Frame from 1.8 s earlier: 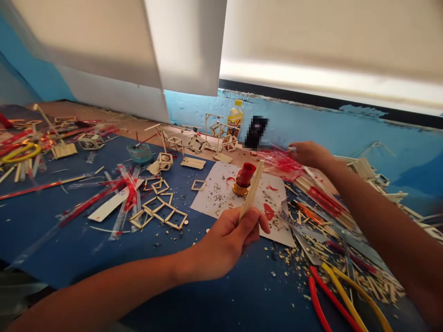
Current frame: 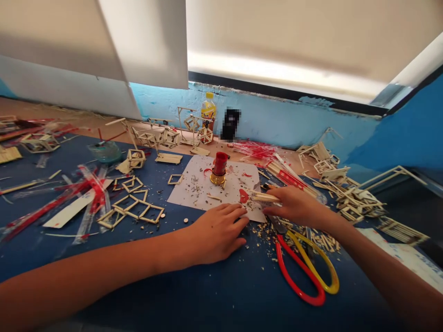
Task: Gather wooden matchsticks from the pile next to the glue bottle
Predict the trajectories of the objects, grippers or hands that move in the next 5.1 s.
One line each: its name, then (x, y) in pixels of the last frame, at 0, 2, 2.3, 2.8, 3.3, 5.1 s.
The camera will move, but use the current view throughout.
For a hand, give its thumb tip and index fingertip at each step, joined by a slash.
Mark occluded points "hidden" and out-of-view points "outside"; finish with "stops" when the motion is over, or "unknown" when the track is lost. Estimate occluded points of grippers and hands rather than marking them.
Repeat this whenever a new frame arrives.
bundle of wooden sticks: hidden (311, 212) (277, 188) (285, 185) (257, 186) (293, 186)
left hand: (246, 242)/(251, 221) (333, 312)/(343, 297) (265, 242)/(263, 221) (239, 229)/(240, 211) stops

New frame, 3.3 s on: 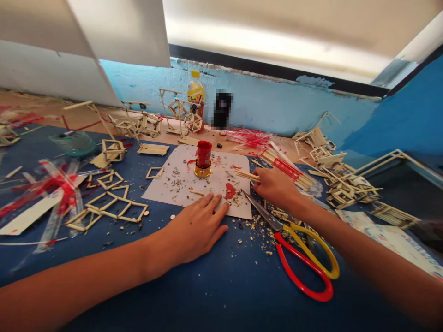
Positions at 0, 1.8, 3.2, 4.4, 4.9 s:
bundle of wooden sticks: (251, 176) (287, 175) (301, 192) (290, 198) (276, 202)
left hand: (228, 225)/(228, 206) (228, 226)/(231, 206) (200, 191)/(202, 193) (196, 205)/(195, 206) (194, 199)/(196, 204)
right hand: (255, 184)/(257, 183) (287, 181)/(288, 175) (285, 190)/(287, 186) (279, 198)/(277, 191) (273, 205)/(266, 206)

